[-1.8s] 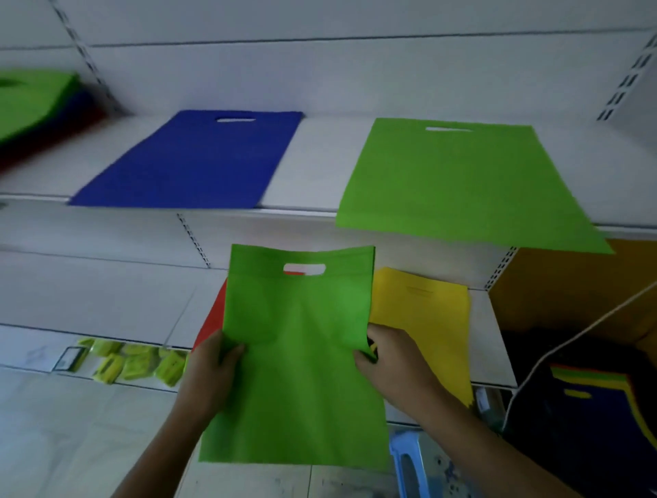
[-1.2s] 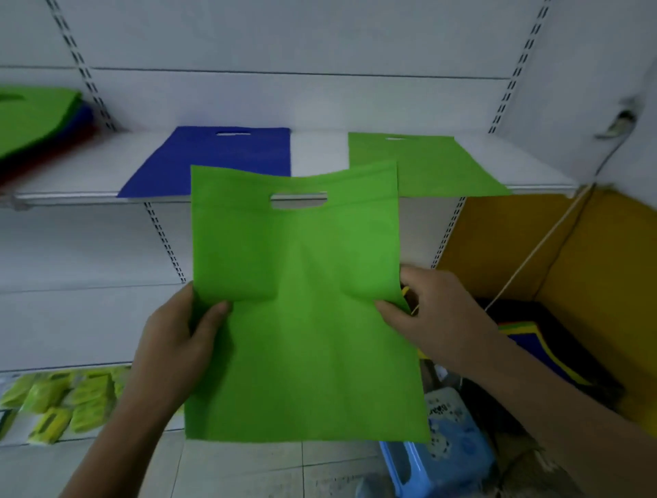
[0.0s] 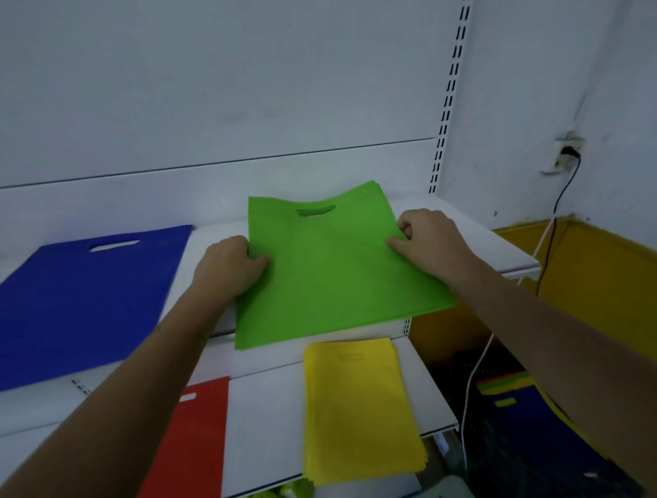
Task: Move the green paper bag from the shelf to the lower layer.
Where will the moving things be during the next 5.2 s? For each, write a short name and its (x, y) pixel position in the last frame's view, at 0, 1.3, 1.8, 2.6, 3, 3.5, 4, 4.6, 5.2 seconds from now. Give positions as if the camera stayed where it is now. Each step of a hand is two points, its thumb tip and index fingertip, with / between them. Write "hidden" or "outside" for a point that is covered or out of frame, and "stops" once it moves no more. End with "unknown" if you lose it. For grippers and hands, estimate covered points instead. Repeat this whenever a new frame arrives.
green bag with cut-out handle: (331, 265) (150, 259) stops
left hand: (267, 255)/(245, 262) outside outside outside outside outside outside outside outside
right hand: (389, 241)/(402, 238) outside outside outside outside outside outside outside outside

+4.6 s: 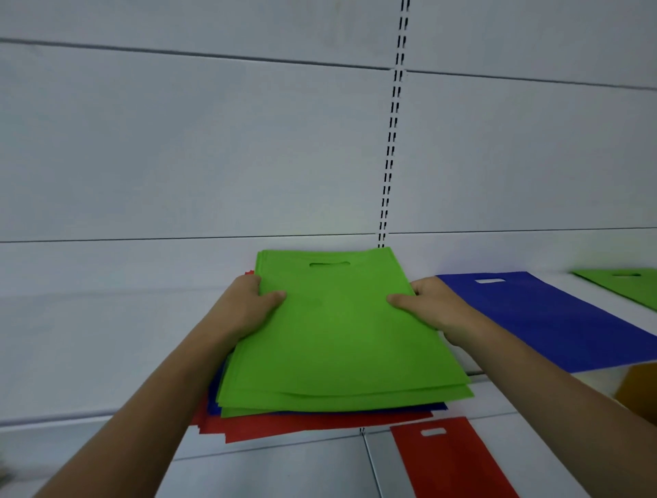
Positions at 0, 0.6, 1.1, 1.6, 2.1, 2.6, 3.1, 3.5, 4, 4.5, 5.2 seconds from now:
green bag with cut-out handle: (337, 324) (346, 330) (519, 376) outside outside outside (607, 331) (612, 329) (596, 281) stops
green bag with cut-out handle: hidden (302, 318) (302, 318) (302, 318) (302, 318) (302, 318) (302, 318) (302, 318) (302, 318) (302, 318) (334, 326)
left hand: (284, 291)/(278, 296) (287, 288)/(280, 296) (468, 289)/(461, 284) outside outside outside (655, 298)/(625, 285) outside/(643, 280) (631, 340)/(608, 327) (390, 371)/(363, 355) (299, 312)/(276, 322)
right hand: (388, 300)/(392, 310) (409, 304)/(416, 312) outside unknown

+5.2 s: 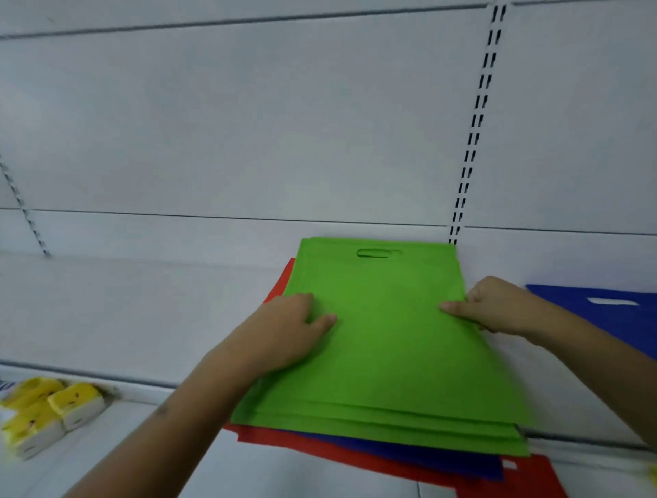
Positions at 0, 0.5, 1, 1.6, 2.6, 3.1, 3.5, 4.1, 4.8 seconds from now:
green bag with cut-out handle: (380, 331) (405, 334) (405, 333) (398, 331) outside outside outside outside outside
left hand: (335, 313)/(312, 318) (338, 323)/(325, 309) (329, 291)/(307, 293) (350, 280)/(343, 277) outside outside outside outside outside
right hand: (439, 305)/(481, 321) (467, 310)/(495, 333) (461, 326)/(469, 333) (456, 311)/(452, 306) unknown

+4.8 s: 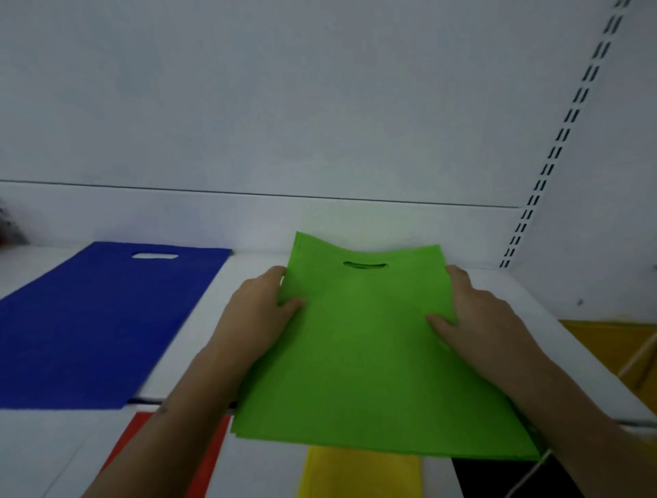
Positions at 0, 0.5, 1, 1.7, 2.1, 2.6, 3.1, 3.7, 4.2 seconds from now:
green bag with cut-out handle: (370, 347) (366, 336) (410, 278) stops
left hand: (303, 294)/(289, 268) (298, 282)/(288, 275) outside outside outside outside outside outside outside
right hand: (426, 313)/(448, 265) (432, 306)/(440, 282) (13, 313)/(41, 265) outside outside outside outside outside outside

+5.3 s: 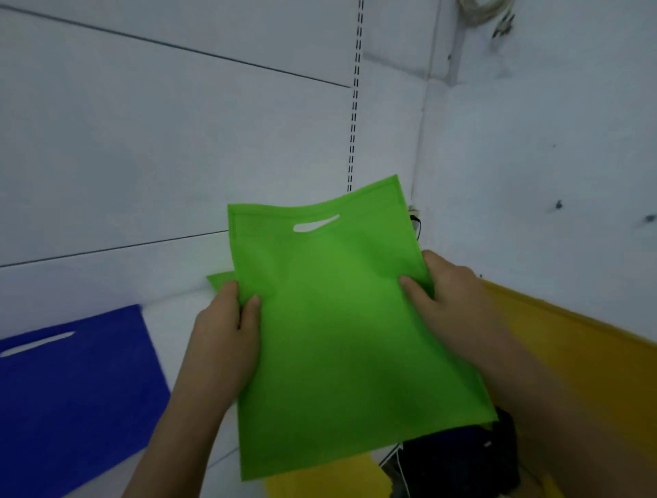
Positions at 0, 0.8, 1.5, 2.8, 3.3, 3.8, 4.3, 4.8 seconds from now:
green bag with cut-out handle: (339, 329) (291, 326) (293, 294) stops
left hand: (254, 293)/(252, 306) (244, 303)/(229, 304) (173, 335)/(159, 311) unknown
right hand: (400, 276)/(407, 272) (332, 278)/(339, 271) (268, 302)/(251, 275) outside outside outside outside outside

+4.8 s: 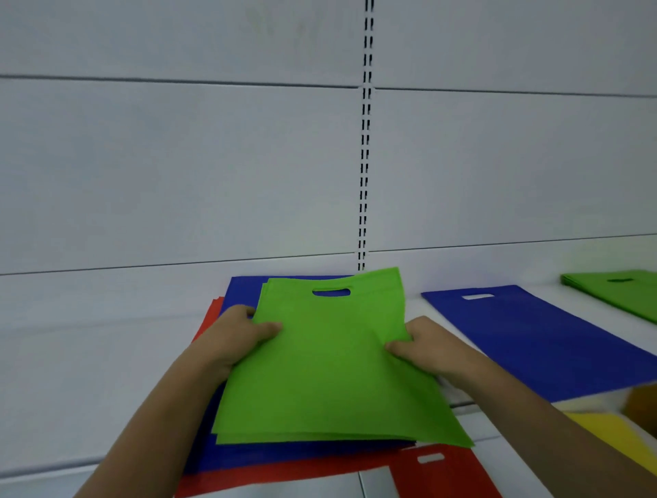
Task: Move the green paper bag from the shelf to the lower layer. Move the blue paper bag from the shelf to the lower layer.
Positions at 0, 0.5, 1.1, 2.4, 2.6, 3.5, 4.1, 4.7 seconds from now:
green bag with cut-out handle: (331, 361) (361, 368) outside outside outside outside hidden hidden
left hand: (281, 325)/(273, 327) (300, 312)/(299, 313) outside (653, 306)/(630, 302) (642, 310)/(614, 301) outside/(629, 302) outside (229, 336)/(213, 352)
right hand: (388, 347)/(388, 352) (429, 324)/(438, 336) outside outside outside outside (426, 368)/(431, 383) (348, 329)/(378, 344)

